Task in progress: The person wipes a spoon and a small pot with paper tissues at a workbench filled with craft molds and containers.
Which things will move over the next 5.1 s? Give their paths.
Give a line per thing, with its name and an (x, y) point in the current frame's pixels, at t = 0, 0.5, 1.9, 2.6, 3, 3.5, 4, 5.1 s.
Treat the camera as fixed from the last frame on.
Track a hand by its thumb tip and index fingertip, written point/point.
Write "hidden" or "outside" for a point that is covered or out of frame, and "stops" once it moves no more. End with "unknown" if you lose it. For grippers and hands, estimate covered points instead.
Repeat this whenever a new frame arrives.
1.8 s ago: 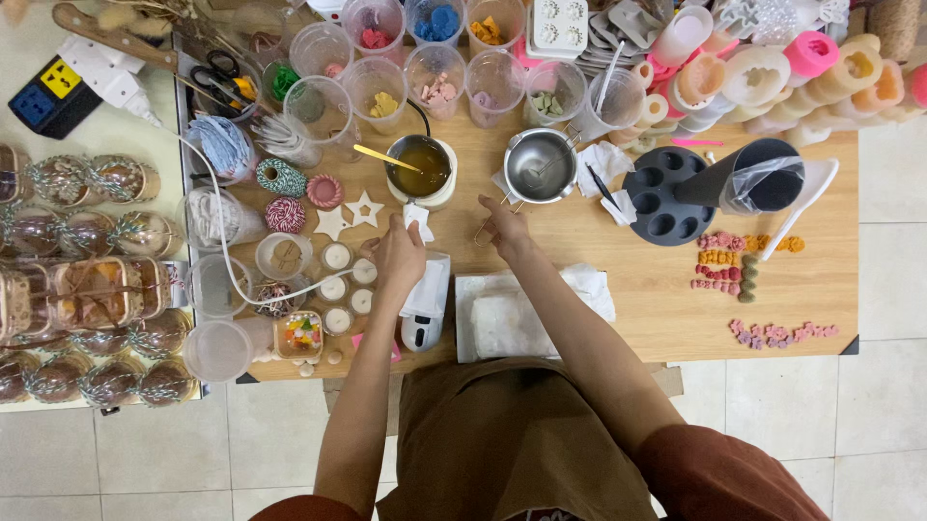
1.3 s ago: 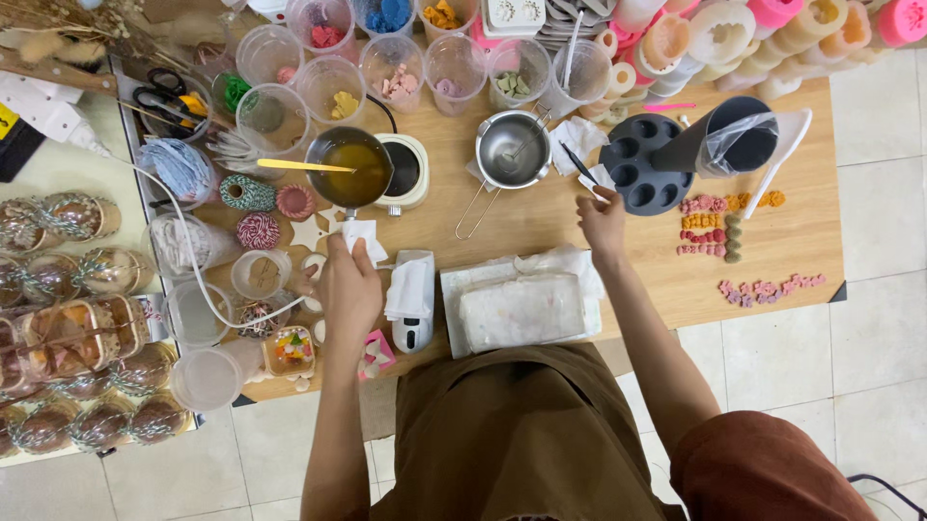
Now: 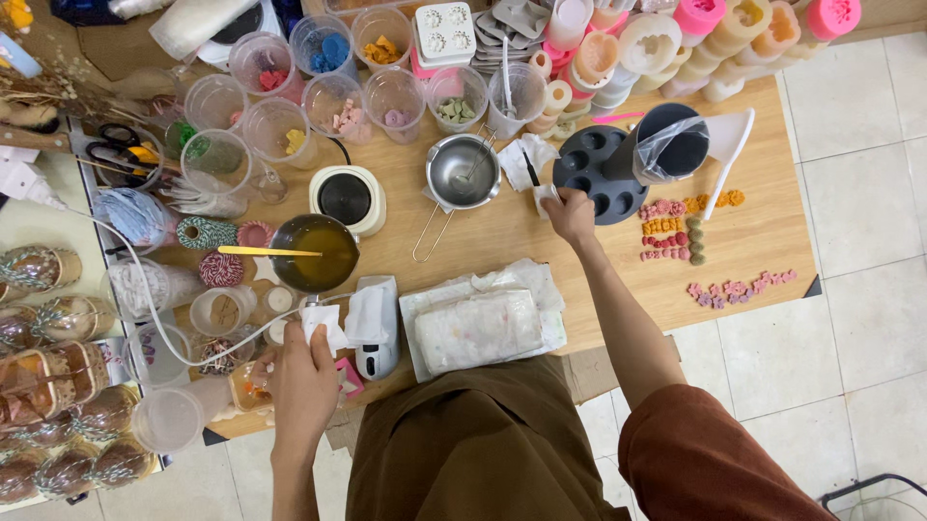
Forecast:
small wax pot with yellow spoon: (314, 253) (316, 263) (314, 260) (274, 284) (261, 287) (265, 280) (239, 284) (263, 290)
steel melting bowl with wire handle: (463, 172) (463, 172) (463, 172) (463, 172) (463, 172) (466, 171) (437, 192) (467, 192)
folded white tissue pad: (324, 326) (325, 334) (328, 333) (296, 356) (283, 358) (274, 353) (252, 356) (275, 365)
small white tissue: (546, 198) (533, 194) (543, 196) (457, 238) (450, 222) (448, 220) (453, 237) (492, 240)
left hand: (321, 332)/(313, 344) (320, 339)/(312, 347) (326, 340)/(319, 352) (294, 360)/(293, 356) (277, 366)/(278, 366) (268, 359)/(267, 364) (243, 363)/(245, 351) (266, 374)/(266, 362)
right hand: (544, 199)/(551, 198) (532, 198)/(548, 203) (534, 204)/(544, 207) (456, 235)/(454, 230) (476, 222)/(453, 220) (445, 216)/(448, 215) (452, 236)/(447, 232) (493, 240)/(488, 237)

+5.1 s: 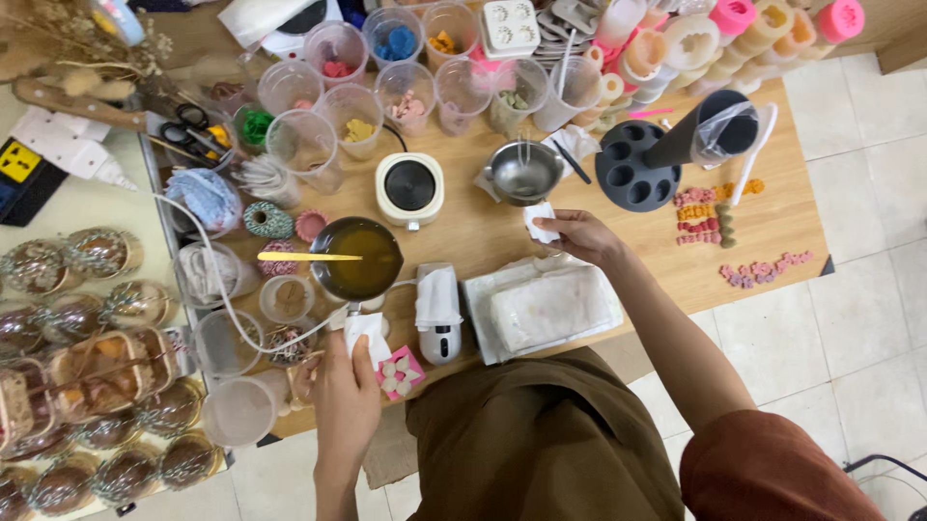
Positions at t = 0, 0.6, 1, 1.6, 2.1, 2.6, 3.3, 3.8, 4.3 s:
small wax pot with yellow spoon: (355, 259) (400, 261) (411, 272) (393, 303) (395, 300) (397, 287) (362, 327) (365, 315) (365, 316)
steel melting bowl with wire handle: (524, 172) (516, 171) (501, 166) stops
folded white tissue pad: (368, 334) (417, 338) (441, 349) (432, 373) (430, 375) (432, 358) (406, 387) (405, 378) (405, 378)
small white tissue: (540, 221) (533, 226) (560, 206) (557, 192) (590, 173) (524, 197) (393, 164) (412, 179) (417, 169)
left hand: (363, 341)/(356, 333) (420, 348)/(405, 345) (446, 358)/(428, 356) (437, 381)/(433, 390) (435, 383)/(421, 383) (433, 363)/(424, 365) (406, 394)/(401, 398) (405, 385)/(399, 387) (403, 385)/(395, 386)
right hand: (542, 221)/(534, 220) (542, 218)/(534, 221) (570, 202)/(566, 195) (560, 182)/(551, 178) (579, 187)/(601, 157) (531, 201)/(524, 186) (402, 191)/(386, 174) (426, 198)/(417, 191) (428, 158)/(426, 162)

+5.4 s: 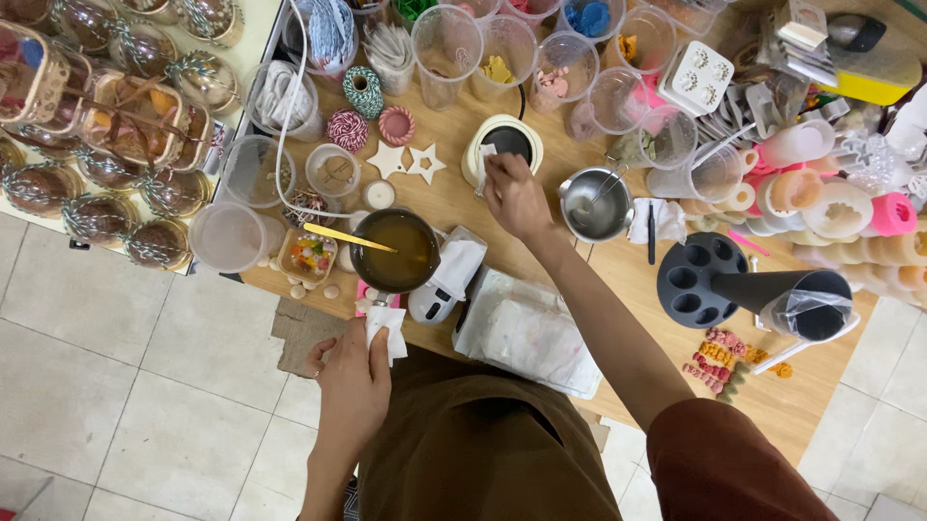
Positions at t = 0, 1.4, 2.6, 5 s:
small white tissue: (487, 159) (499, 140) (493, 171) hidden
right hand: (491, 183)/(488, 167) (510, 141)/(502, 135) (504, 173)/(493, 168) unknown

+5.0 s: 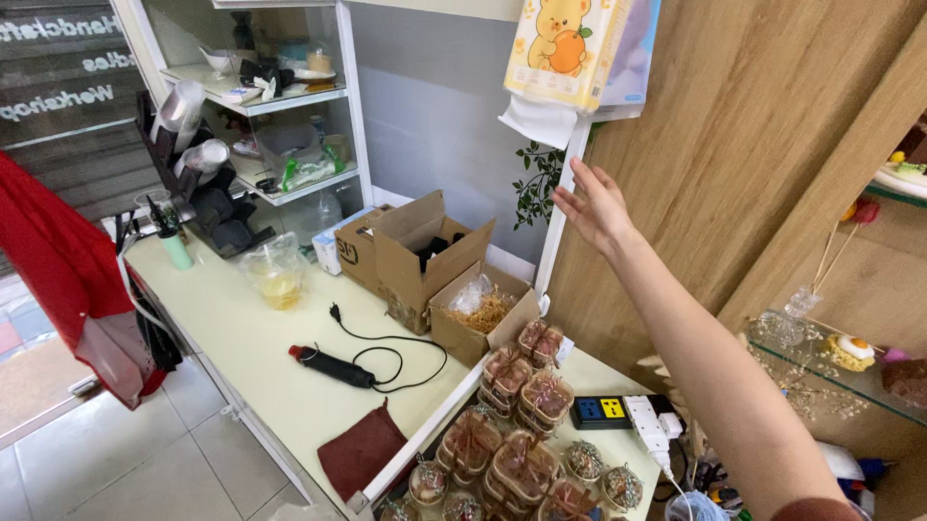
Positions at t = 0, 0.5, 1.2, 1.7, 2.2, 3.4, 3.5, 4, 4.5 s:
large white tissue sheet: (539, 122) (610, 140) outside outside outside outside outside outside outside
right hand: (582, 164)/(580, 169) (619, 196)/(612, 202) outside outside outside outside outside outside outside

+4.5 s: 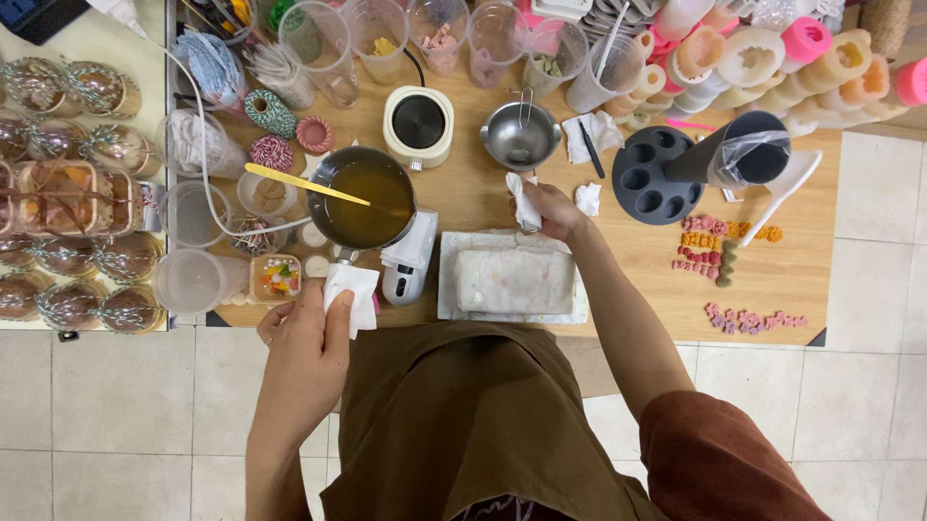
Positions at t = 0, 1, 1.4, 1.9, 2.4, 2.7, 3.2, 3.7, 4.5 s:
small wax pot with yellow spoon: (361, 198) (258, 173) (263, 162) (253, 164) (238, 167) (234, 167) (237, 172) (239, 169) (237, 162)
steel melting bowl with wire handle: (520, 136) (414, 99) (415, 104) stops
folded white tissue pad: (352, 294) (262, 268) (256, 257) (237, 255) (225, 257) (221, 257) (221, 261) (220, 258) (218, 249)
large white tissue sheet: (523, 203) (420, 182) (409, 190) (417, 203) (487, 204) (472, 184) (425, 183) (414, 184) (409, 170)
left hand: (348, 298)/(345, 299) (253, 273)/(261, 280) (246, 258)/(249, 274) (222, 255)/(234, 254) (210, 258)/(222, 259) (208, 258)/(220, 255) (206, 261)/(218, 261) (206, 256)/(219, 260) (208, 250)/(205, 268)
right hand: (525, 182)/(516, 191) (422, 161)/(415, 179) (421, 163)/(406, 176) (421, 177)/(418, 182) (498, 185)/(491, 180) (480, 170)/(488, 159) (436, 179)/(442, 180) (412, 183)/(420, 178) (421, 171)/(425, 173)

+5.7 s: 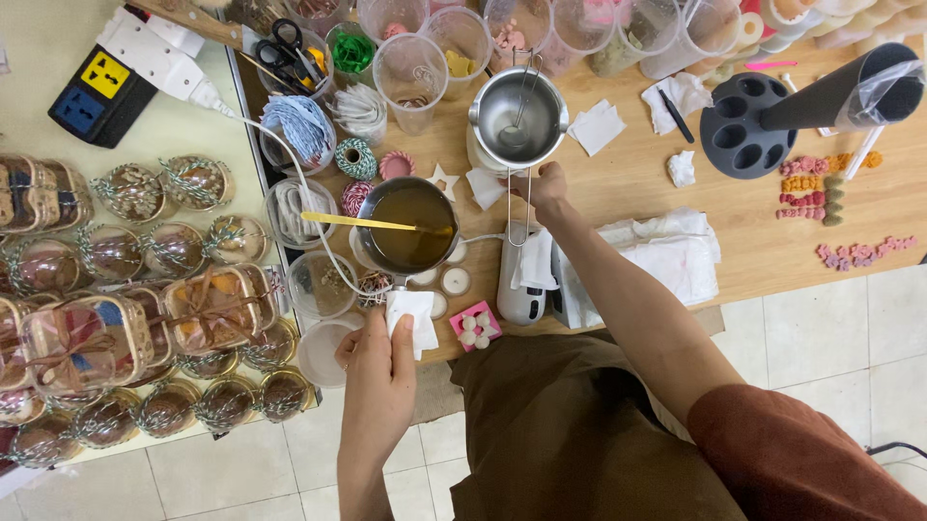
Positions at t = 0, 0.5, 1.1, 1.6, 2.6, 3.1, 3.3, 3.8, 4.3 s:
small wax pot with yellow spoon: (407, 226) (407, 229) (468, 211) (664, 164) (606, 122) (603, 127) (606, 122) (614, 122) (615, 120)
folded white tissue pad: (413, 318) (411, 321) (461, 305) (623, 241) (590, 171) (589, 177) (588, 172) (590, 176) (597, 178)
large white tissue sheet: (487, 185) (492, 187) (657, 181) (785, 245) (890, 265) (857, 247) (855, 227) (772, 203) (746, 119)
left hand: (409, 322)/(403, 315) (407, 324)/(404, 329) (457, 310)/(450, 302) (623, 243)/(603, 242) (591, 173)/(574, 170) (588, 179)/(570, 180) (589, 170)/(571, 180) (591, 174)/(569, 171) (595, 181)/(584, 177)
right hand: (505, 177)/(536, 168) (515, 180)/(517, 181) (684, 171)/(689, 164) (836, 240)/(834, 231) outside/(918, 247) (905, 228)/(892, 223) (905, 213)/(893, 208) (807, 192)/(802, 188) (742, 117)/(746, 99)

